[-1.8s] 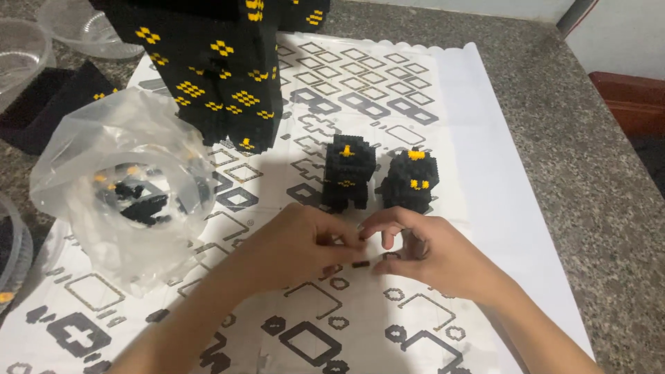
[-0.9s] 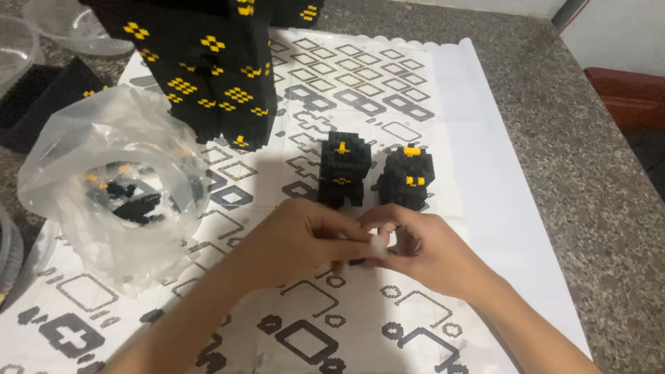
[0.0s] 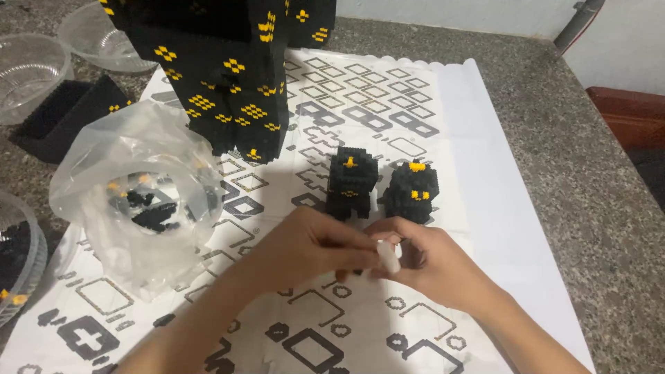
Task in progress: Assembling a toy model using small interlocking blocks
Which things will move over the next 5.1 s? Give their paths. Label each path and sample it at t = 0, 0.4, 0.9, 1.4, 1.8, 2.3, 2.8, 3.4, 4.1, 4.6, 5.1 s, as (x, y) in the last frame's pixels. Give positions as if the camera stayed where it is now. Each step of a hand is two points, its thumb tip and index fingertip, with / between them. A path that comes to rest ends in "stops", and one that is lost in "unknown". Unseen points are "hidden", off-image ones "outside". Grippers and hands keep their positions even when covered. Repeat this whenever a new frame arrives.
small white plastic hammer: (386, 256) (377, 219) (382, 249) (388, 254) (376, 252) (375, 261) (364, 259) (371, 266) (351, 239) (281, 234) (281, 234)
small black block frame assembly: (379, 266) (375, 261) (385, 268) (385, 269) (388, 267) (384, 270) (385, 270) (396, 265) (387, 243) stops
left hand: (374, 262)/(382, 260) (366, 227)/(375, 216) (369, 254)/(378, 244) (369, 259)/(378, 247) (367, 262)/(377, 256) (375, 263)/(380, 267) (368, 266)/(373, 269) (378, 268)/(369, 283) (349, 234)/(349, 236) (375, 259)/(373, 267) (373, 257)/(378, 266)
right hand: (372, 277)/(370, 244) (359, 286)/(370, 251) (365, 283)/(366, 231) (365, 282)/(364, 229) (369, 284)/(364, 231) (368, 286)/(362, 234) (371, 285)/(363, 247) (376, 282)/(364, 247) (386, 265)/(382, 223) (393, 259)/(386, 214) (394, 264)/(387, 233)

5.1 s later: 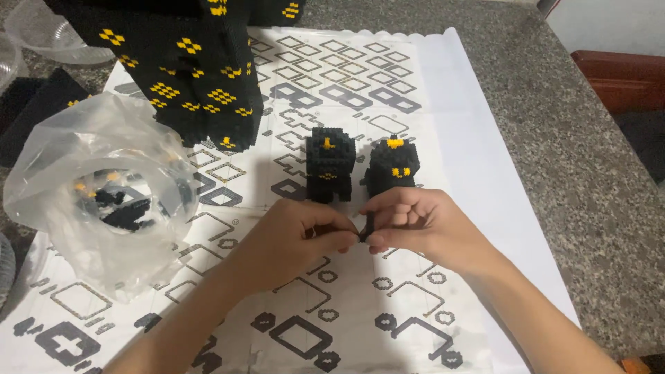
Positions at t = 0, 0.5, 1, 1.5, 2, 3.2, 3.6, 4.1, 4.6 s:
clear plastic bag of blocks: (104, 194) (104, 194) (104, 194) (104, 194) (104, 194) (104, 194) (104, 189) (103, 193) (96, 183)
left hand: (351, 237)/(357, 246) (352, 234)/(355, 246) (351, 231)/(355, 239) (349, 233)/(354, 239) (345, 231)/(352, 237) (120, 196)/(138, 186) (125, 217)/(138, 201) (119, 197)/(146, 202) (162, 230)/(158, 198)
right hand: (375, 243)/(366, 212) (374, 239)/(364, 208) (375, 240)/(363, 211) (374, 239)/(363, 215) (378, 232)/(365, 219) (372, 228)/(363, 220) (371, 227)/(363, 220) (371, 227)/(364, 219) (368, 223)/(361, 218)

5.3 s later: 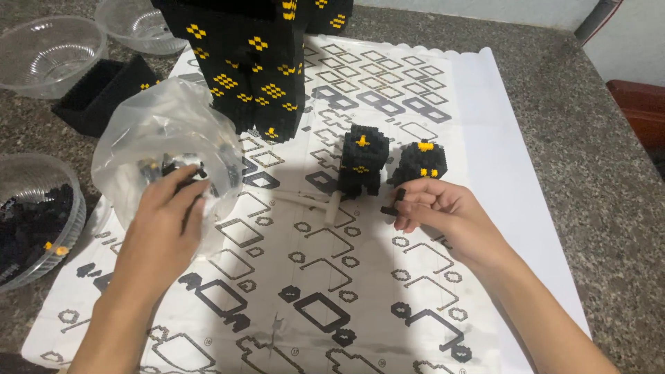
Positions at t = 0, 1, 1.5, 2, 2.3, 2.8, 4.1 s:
small black block frame assembly: (396, 204) (396, 205) (398, 206) (406, 199) (423, 189) (419, 190) (411, 196)
clear plastic bag of blocks: (166, 156) (172, 151) (175, 150) (163, 161) (174, 153) (183, 154) (184, 142)
left hand: (202, 203)/(207, 181) (205, 182)/(203, 181) (197, 172)/(202, 180) (171, 169)/(193, 173) (194, 190)/(210, 187) (210, 186)/(208, 188) (206, 168)/(209, 146)
right hand: (401, 206)/(395, 202) (404, 210)/(395, 202) (405, 211)/(398, 200) (409, 203)/(401, 194) (428, 194)/(416, 181) (425, 194)/(417, 182) (419, 200)/(410, 189)

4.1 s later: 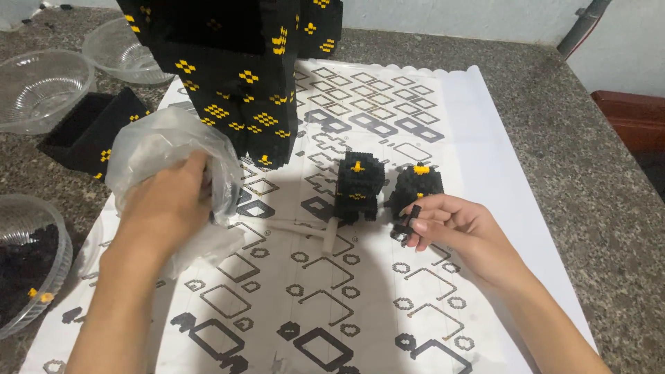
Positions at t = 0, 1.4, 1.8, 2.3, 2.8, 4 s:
small black block frame assembly: (408, 223) (403, 226) (404, 226) (399, 229) stops
clear plastic bag of blocks: (175, 182) (174, 187) (172, 199) (167, 200) (197, 190) (193, 193)
left hand: (198, 201)/(201, 178) (192, 197)/(202, 175) (187, 205)/(197, 204) (149, 214)/(186, 209) (255, 241)/(225, 179) (210, 215)/(226, 207)
right hand: (417, 227)/(408, 215) (413, 231)/(401, 221) (410, 229)/(405, 224) (404, 233)/(394, 225) (407, 236)/(394, 227) (407, 238)/(394, 229)

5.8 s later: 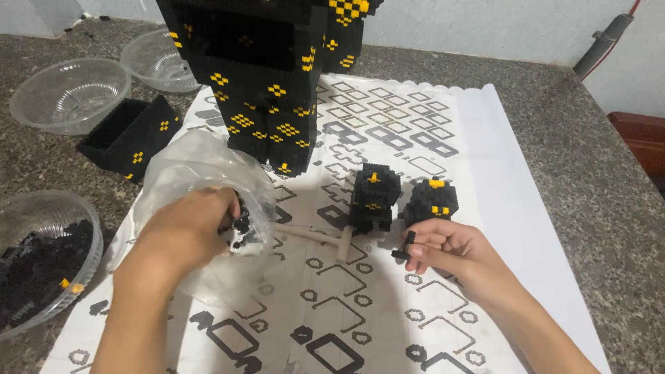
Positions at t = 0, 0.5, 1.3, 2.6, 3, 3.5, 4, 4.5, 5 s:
clear plastic bag of blocks: (208, 206) (206, 209) (202, 213) (181, 213) (180, 215) (179, 216) (183, 217) (152, 182) (152, 182)
clear bowl of black blocks: (37, 262) (37, 262) (37, 262) (37, 262) (37, 262) (37, 262) (37, 262) (7, 262) (189, 242)
left hand: (217, 235)/(229, 224) (208, 240)/(222, 226) (186, 230)/(213, 214) (177, 249)/(185, 214) (183, 239)/(168, 233) (191, 245)/(186, 234) (201, 248)/(197, 228) (76, 293)/(74, 284) (188, 357)/(240, 346)
right hand: (413, 251)/(405, 243) (411, 250)/(403, 244) (410, 251)/(403, 244) (407, 254)/(401, 247) (408, 255)/(401, 248) (407, 255)/(400, 246) (407, 255)/(400, 247) (402, 257)/(392, 250) (405, 253)/(397, 245)

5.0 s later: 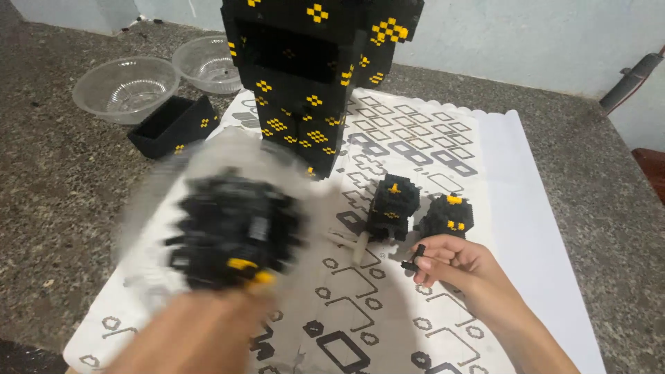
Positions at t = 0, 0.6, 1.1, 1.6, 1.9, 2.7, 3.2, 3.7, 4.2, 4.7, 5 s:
small black block frame assembly: (415, 259) (418, 258) (419, 255) (414, 257) (413, 258) (417, 257) (433, 250) (434, 263) (425, 264) stops
clear bowl of black blocks: (223, 229) (272, 248) (269, 239) (265, 225) stops
tiny black block: hidden hidden hidden hidden hidden hidden (279, 192) (345, 209) (422, 229) (410, 229) (419, 246)
left hand: (213, 333)/(259, 330) (275, 322)/(288, 305) (264, 242)/(279, 214) (281, 209)/(276, 207) (260, 213)/(280, 215) (271, 208)/(289, 207) (272, 197)/(277, 194) (430, 272)/(433, 261) (407, 238)/(417, 227) (408, 237)/(410, 222) (415, 251)/(417, 240)
right hand: (420, 263)/(412, 254) (425, 262)/(416, 253) (424, 259)/(416, 250) (419, 261)/(411, 253) (418, 260)/(408, 253) (422, 260)/(415, 250) (438, 252)/(430, 244) (443, 268)/(436, 266) (427, 268)/(422, 268) (429, 270)/(419, 257) (432, 258)/(417, 259)

